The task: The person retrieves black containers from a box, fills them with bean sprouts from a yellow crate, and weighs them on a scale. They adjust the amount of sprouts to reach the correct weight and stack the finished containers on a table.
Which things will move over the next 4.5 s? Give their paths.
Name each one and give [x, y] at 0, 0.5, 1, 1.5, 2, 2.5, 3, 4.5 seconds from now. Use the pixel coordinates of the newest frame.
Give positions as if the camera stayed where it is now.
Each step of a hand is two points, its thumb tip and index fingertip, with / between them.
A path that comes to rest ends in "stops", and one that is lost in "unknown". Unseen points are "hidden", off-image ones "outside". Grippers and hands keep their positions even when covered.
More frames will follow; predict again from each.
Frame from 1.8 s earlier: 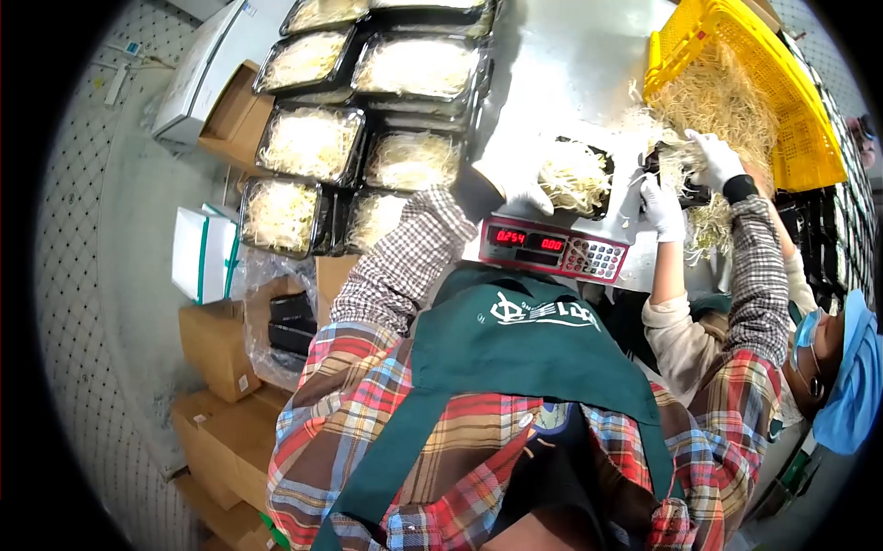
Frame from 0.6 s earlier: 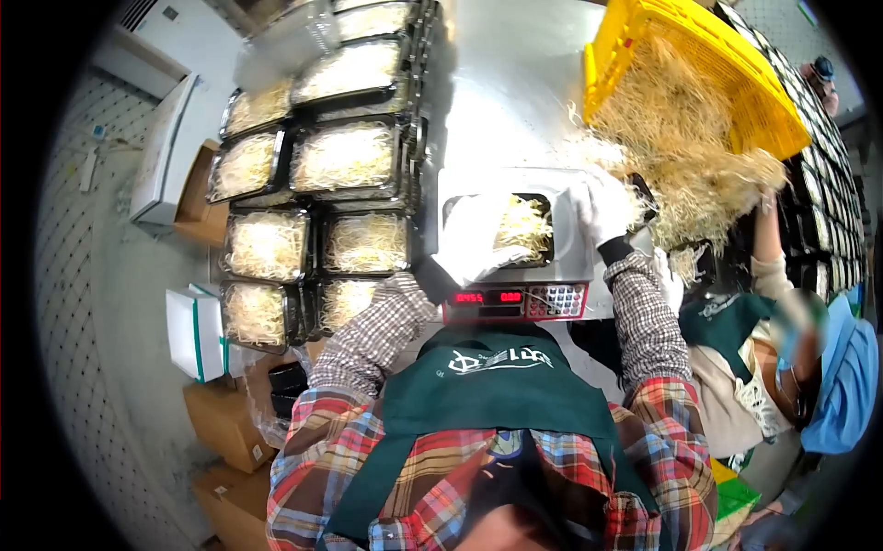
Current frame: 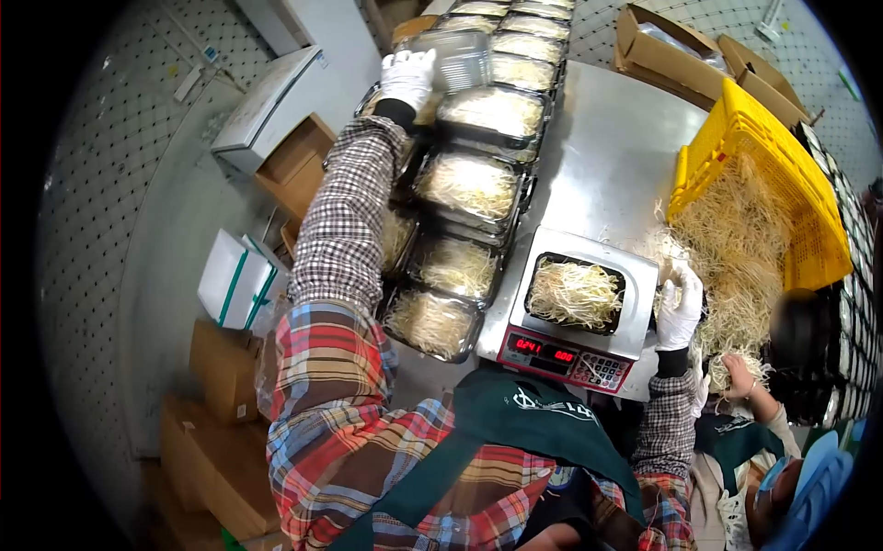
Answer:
black tray of bean sprouts: [575, 293] [575, 293] [575, 293] [575, 293] [584, 294] [581, 300] [570, 296] [455, 260]
clear plastic lid: hidden [451, 56] [450, 27] [583, 296] [582, 292] [578, 299] [568, 296] [455, 258]
left hand: [427, 66]/[434, 54] [444, 69]/[441, 60] [471, 41]/[463, 35] [556, 310]/[561, 267] [584, 280]/[585, 249] [583, 288]/[578, 255] [546, 259]/[546, 258] [461, 299]/[455, 265]
right hand: [670, 282]/[680, 265] [662, 297]/[671, 280] [673, 283]/[689, 262] [622, 314]/[628, 287] [616, 269]/[616, 267] [615, 292]/[626, 292] [612, 299]/[615, 298] [554, 350]/[568, 331]

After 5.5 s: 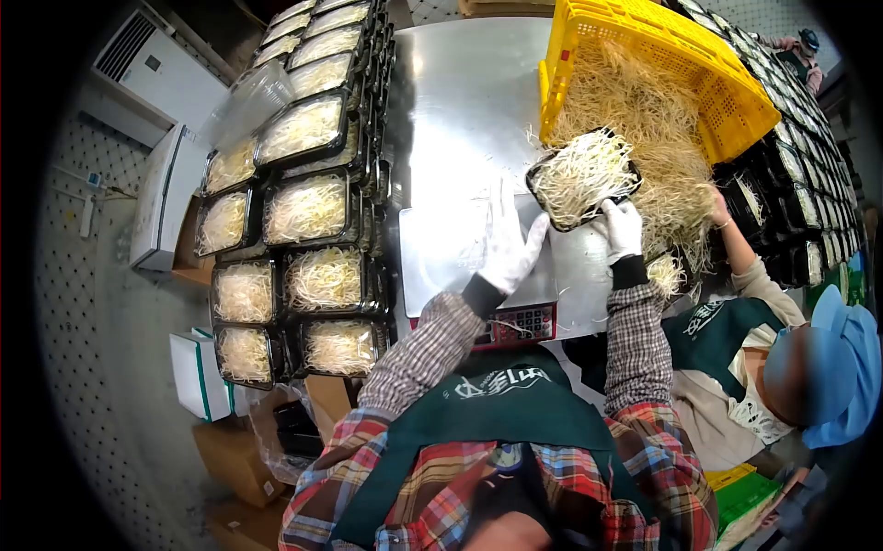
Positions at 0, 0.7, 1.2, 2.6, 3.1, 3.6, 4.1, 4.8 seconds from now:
black tray of bean sprouts: [584, 178] [445, 275] [452, 270] [464, 260] stops
clear plastic lid: hidden hidden hidden hidden [234, 114] [173, 111] [238, 325] [314, 236]
left hand: [541, 224]/[504, 189] [382, 255]/[367, 228] [479, 295]/[463, 238] [376, 187]/[374, 167] [209, 122]/[208, 137] [144, 150]/[147, 140] [172, 315]/[174, 297] [248, 292]/[231, 262]
right hand: [603, 200]/[610, 206] [536, 282]/[546, 277] [475, 260]/[473, 235] [563, 259]/[566, 249] [516, 333]/[521, 328] [579, 182]/[588, 185] [569, 177]/[577, 182] [479, 247]/[479, 238]

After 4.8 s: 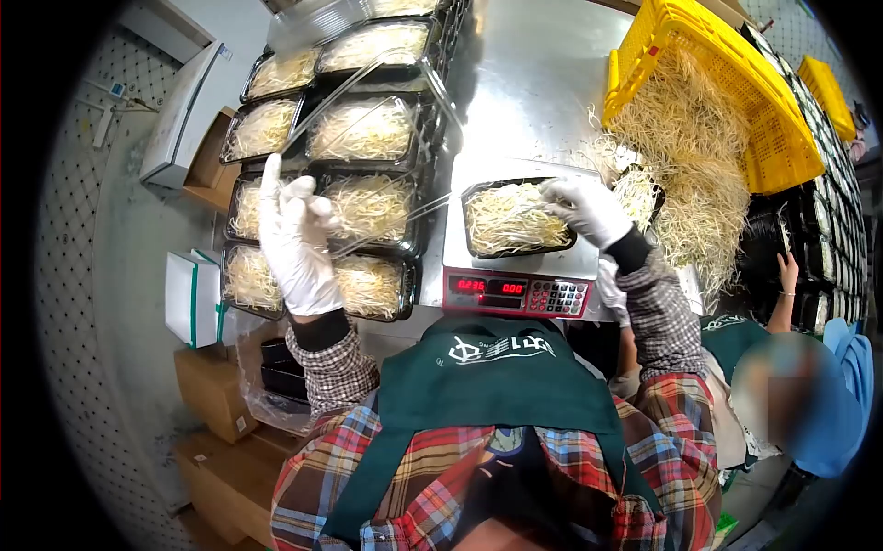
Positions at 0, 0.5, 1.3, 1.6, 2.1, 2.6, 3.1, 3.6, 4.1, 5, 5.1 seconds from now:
black tray of bean sprouts: [517, 218] [517, 218] [525, 216] [526, 217] [518, 219] [530, 131] [493, 59] stops
black tray of bean sprouts: [636, 197] [636, 197] [636, 197] [636, 197] [636, 197] [636, 197] [636, 197] [630, 206] [648, 185] [529, 222] [529, 222]
clear plastic lid: [375, 154] [527, 234] [525, 216] [526, 217] [520, 217] [530, 130] [493, 58] stops
left hand: [300, 192]/[278, 158] [471, 243]/[464, 220] [523, 207]/[507, 175] [524, 213]/[509, 179] [477, 197]/[465, 196] [497, 181]/[484, 169] [543, 212]/[547, 201] [633, 174]/[631, 167] [586, 204]/[584, 182] [478, 197]/[459, 158] [529, 230]/[509, 177]
right hand: [549, 205]/[548, 196] [583, 225]/[578, 202] [552, 184]/[550, 186] [559, 205]/[568, 200] [564, 206]/[569, 200] [573, 126]/[573, 125] [565, 92]/[566, 87] [670, 213]/[672, 214] [684, 188]/[682, 193] [575, 211]/[599, 171] [538, 185]/[537, 153]

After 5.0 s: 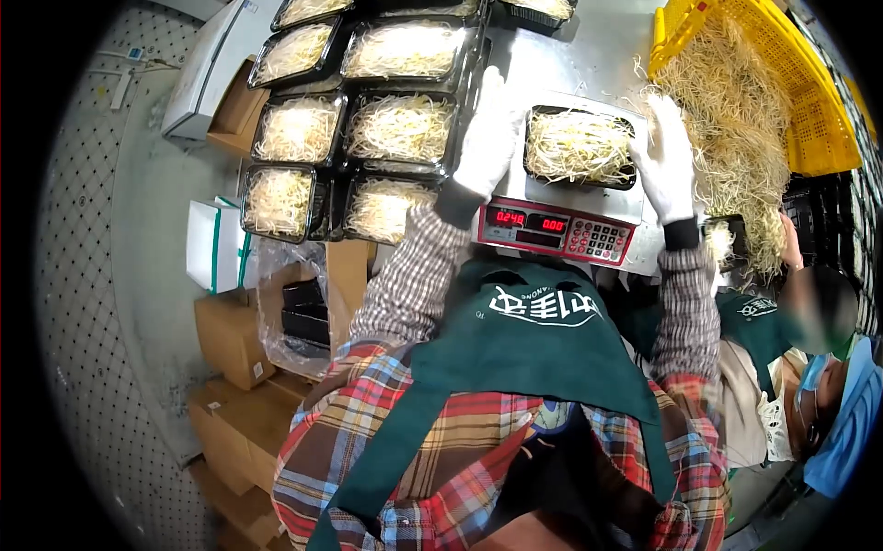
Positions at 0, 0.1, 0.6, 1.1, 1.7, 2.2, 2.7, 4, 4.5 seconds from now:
clear plastic lid: hidden hidden hidden hidden hidden hidden outside [585, 143] [578, 156]
left hand: [529, 113]/[508, 76] [580, 154]/[560, 100] [589, 164]/[593, 115] [592, 168]/[590, 119] [609, 160]/[601, 114] [596, 156]/[593, 124] outside [542, 116]/[540, 102] [540, 108]/[544, 98]
right hand: [629, 141]/[655, 103] [590, 112]/[589, 81] [586, 143]/[588, 126] [632, 160]/[631, 150] [719, 129]/[717, 122] [609, 131]/[604, 114] [643, 148]/[653, 124] [627, 134]/[627, 122] [619, 128]/[617, 131]

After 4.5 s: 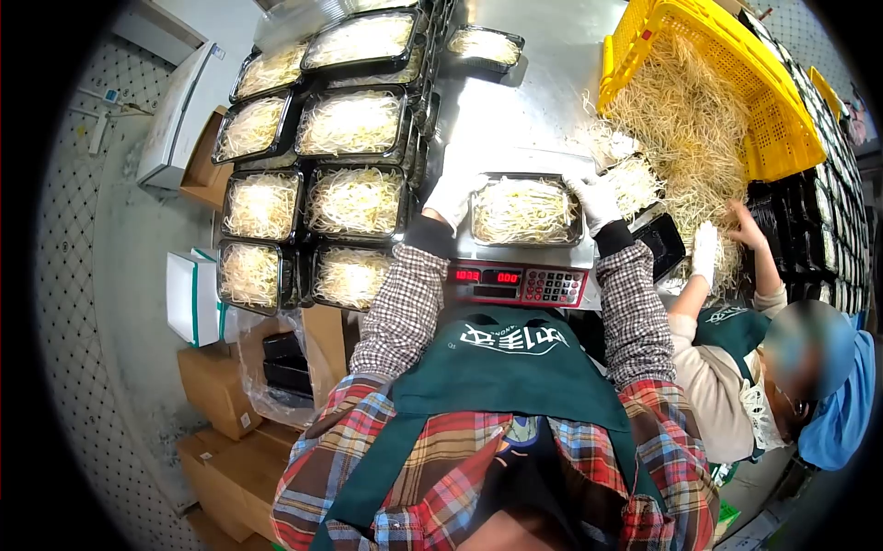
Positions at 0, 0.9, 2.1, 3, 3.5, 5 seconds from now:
black tray of bean sprouts: [526, 211] [503, 35] [484, 30] stops
black tray of bean sprouts: [629, 189] hidden [656, 155] [523, 212] stops
clear plastic lid: [526, 209] [503, 36] [484, 27] stops
left hand: [483, 171]/[488, 159] [496, 144]/[478, 122] [636, 126]/[632, 126] [618, 133]/[622, 60] [523, 198]/[526, 179] [501, 233]/[513, 173]
right hand: [565, 177]/[564, 178] [530, 49]/[534, 54] [689, 227]/[708, 220] [602, 205]/[644, 168] [547, 215]/[538, 181] [560, 237]/[548, 182]

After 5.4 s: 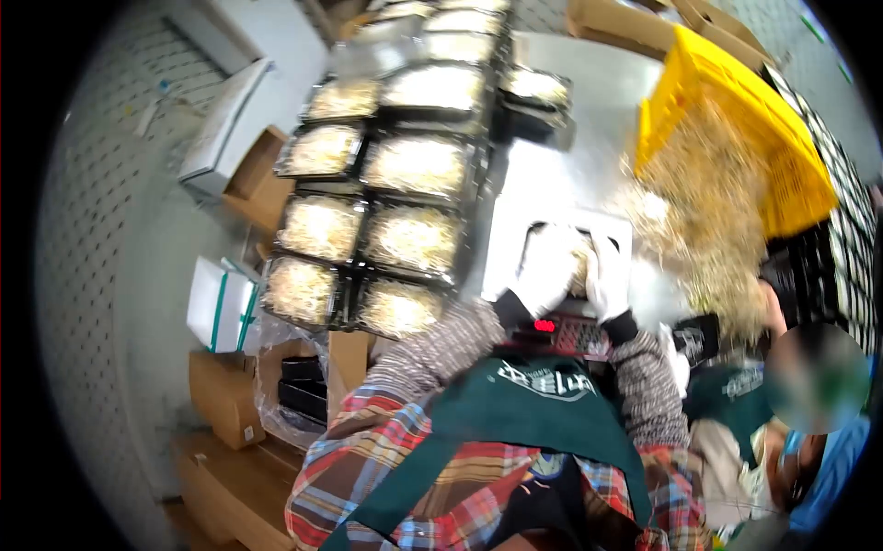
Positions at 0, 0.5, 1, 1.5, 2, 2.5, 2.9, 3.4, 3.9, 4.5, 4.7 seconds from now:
clear plastic lid: hidden hidden [400, 42] [390, 44] [552, 158] [582, 278] [582, 263] [575, 263] [578, 262] [566, 263] [566, 257]
left hand: [575, 261]/[580, 236] [463, 85]/[473, 75] [381, 52]/[383, 48] [378, 34]/[371, 34] [553, 204]/[577, 201] [544, 275]/[551, 264] [582, 251]/[578, 223] [578, 244]/[573, 220] [584, 262]/[582, 220] [534, 222]/[531, 214] [542, 216]/[539, 201]
right hand: [592, 255]/[598, 230] [646, 265]/[658, 241] [598, 286]/[623, 235] [548, 284]/[562, 225] [682, 222]/[663, 183] [634, 276]/[634, 262] [609, 239]/[610, 231] [602, 240]/[602, 245] [606, 243]/[607, 246] [606, 247]/[615, 234] [590, 236]/[589, 221]

